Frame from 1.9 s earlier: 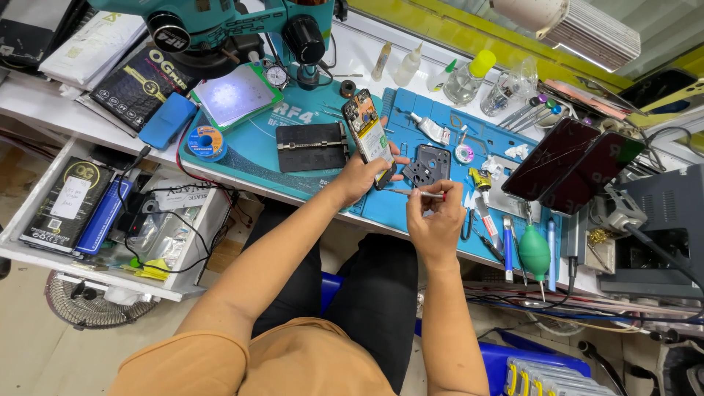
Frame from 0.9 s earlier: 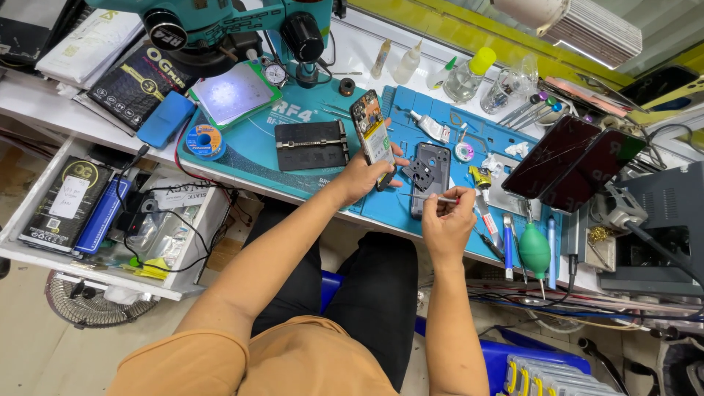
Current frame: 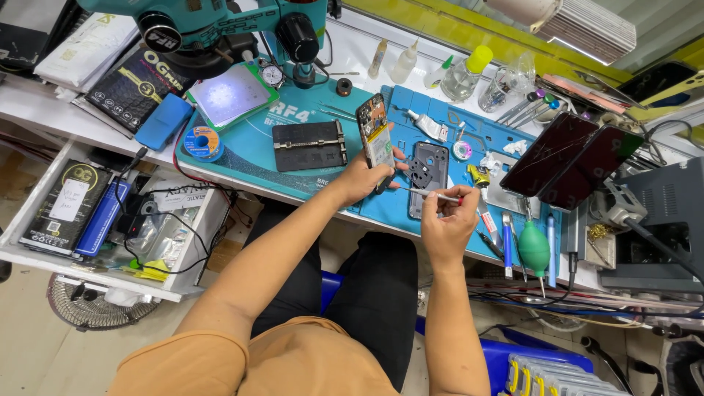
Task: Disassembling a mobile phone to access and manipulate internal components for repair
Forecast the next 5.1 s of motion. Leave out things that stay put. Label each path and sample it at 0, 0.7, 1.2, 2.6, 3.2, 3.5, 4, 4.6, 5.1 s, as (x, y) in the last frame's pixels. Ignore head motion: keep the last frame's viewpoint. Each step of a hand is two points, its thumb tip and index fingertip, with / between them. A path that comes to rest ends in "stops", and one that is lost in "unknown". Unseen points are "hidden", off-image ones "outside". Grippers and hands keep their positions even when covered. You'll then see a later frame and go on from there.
silver precision screwdriver with red cap: (432, 195) (417, 194) stops
right hand: (436, 193)/(445, 194) (417, 191)/(427, 193) (415, 188)/(424, 194) (416, 188)/(427, 191) (417, 186)/(426, 191) (412, 182)/(422, 192) (404, 190)/(417, 199) (415, 189)/(425, 193) (412, 186)/(425, 191)

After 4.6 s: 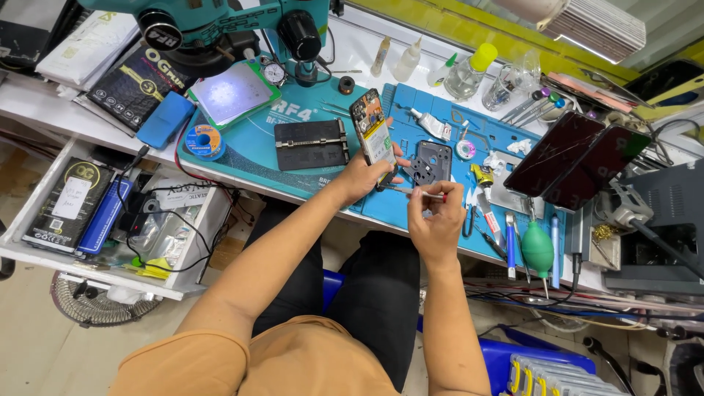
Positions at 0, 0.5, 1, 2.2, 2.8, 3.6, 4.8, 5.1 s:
opened smartphone with exposed battery: (373, 136) (372, 137) (372, 136) (378, 139) (382, 145) (382, 150) (395, 161) (395, 162)
silver precision screwdriver with red cap: (419, 194) (419, 192) (423, 193) (447, 201) (447, 198) (514, 206) hidden hidden
left hand: (392, 164)/(401, 149) (393, 164)/(401, 149) (392, 164)/(400, 148) (395, 166)/(406, 149) (388, 140)/(411, 135) (392, 152)/(413, 141) (395, 177)/(395, 145) (400, 177)/(398, 142)
right hand: (419, 188)/(428, 192) (415, 185)/(429, 191) (422, 189)/(435, 191) (449, 199)/(460, 202) (446, 194)/(459, 202) (515, 205)/(538, 202) (433, 198)/(435, 190) (422, 187)/(422, 179)

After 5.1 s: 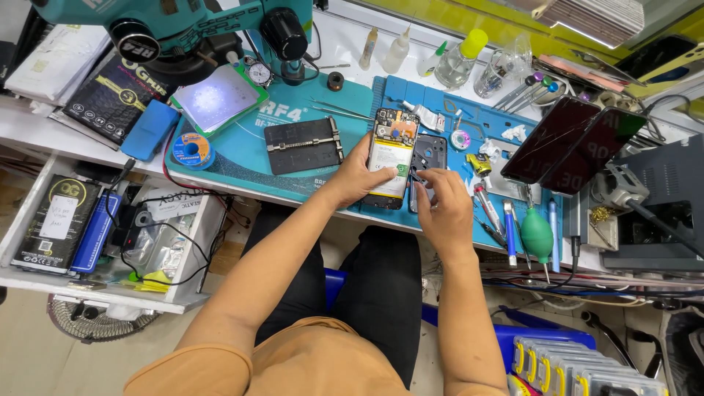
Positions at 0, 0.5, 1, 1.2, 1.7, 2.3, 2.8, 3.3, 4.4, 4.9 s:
left hand: (396, 173)/(392, 138) (391, 176)/(401, 146) (391, 177)/(402, 148) (395, 180)/(405, 149) (394, 169)/(396, 133) (391, 173)/(399, 136) (391, 163)/(399, 135) (392, 168)/(401, 142) (400, 162)/(384, 131) (396, 158)/(381, 134)
right hand: (419, 182)/(419, 174) (405, 179)/(399, 166) (403, 180)/(396, 166) (407, 178)/(393, 169) (438, 164)/(429, 156) (412, 173)/(397, 159) (413, 171)/(393, 154) (411, 178)/(404, 177) (390, 175)/(411, 155) (406, 159)/(403, 164)

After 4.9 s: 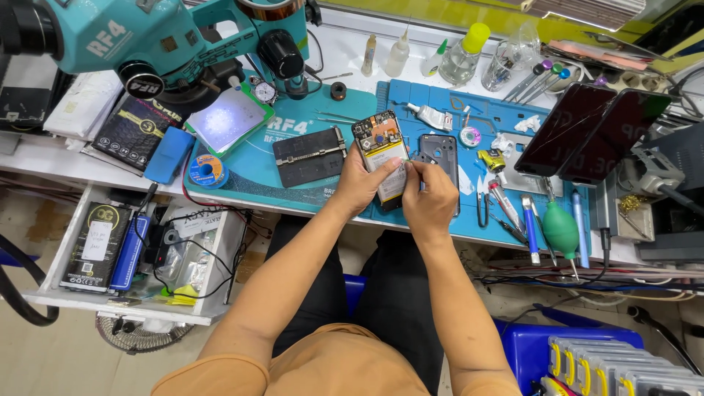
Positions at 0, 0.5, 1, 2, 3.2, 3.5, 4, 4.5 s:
opened smartphone with exposed battery: (385, 158) (385, 160) (383, 157) (396, 171) (386, 153) (386, 154) (384, 152) (379, 145)
left hand: (402, 162)/(384, 140) (401, 160)/(383, 140) (407, 158)/(386, 136) (407, 172)/(395, 149) (399, 155)/(389, 130) (396, 157)/(385, 133) (387, 148)/(388, 131) (380, 143)/(386, 132)
right hand: (411, 162)/(409, 168) (413, 162)/(414, 161) (412, 168)/(412, 171) (414, 163)/(424, 149) (519, 205)/(519, 200) (514, 224)/(514, 220) (536, 237)/(536, 209) (524, 223)/(523, 216)

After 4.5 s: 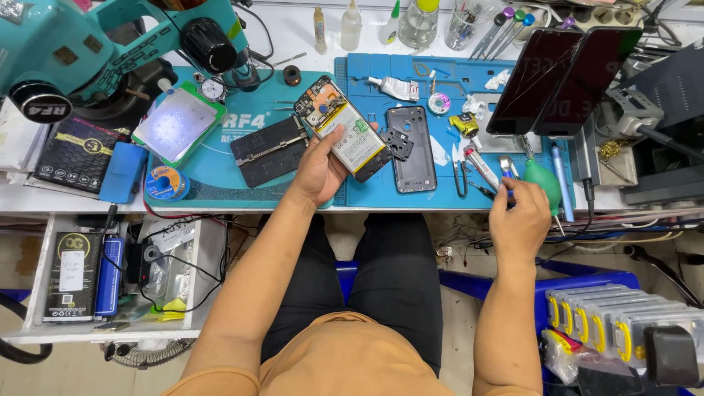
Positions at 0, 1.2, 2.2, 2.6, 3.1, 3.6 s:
black tweezers: (487, 194) (486, 180) (482, 178) (480, 179) (477, 176) (472, 174)
left hand: (343, 127)/(349, 113) (356, 133)/(351, 116) (357, 136)/(355, 114) (358, 138)/(354, 114) (360, 140)/(351, 115) (361, 143)/(344, 112)
right hand: (506, 187)/(504, 180) (500, 192)/(500, 188) (487, 182)/(488, 177) (483, 187)/(490, 181) (479, 185)/(485, 180) (474, 177)/(475, 178)

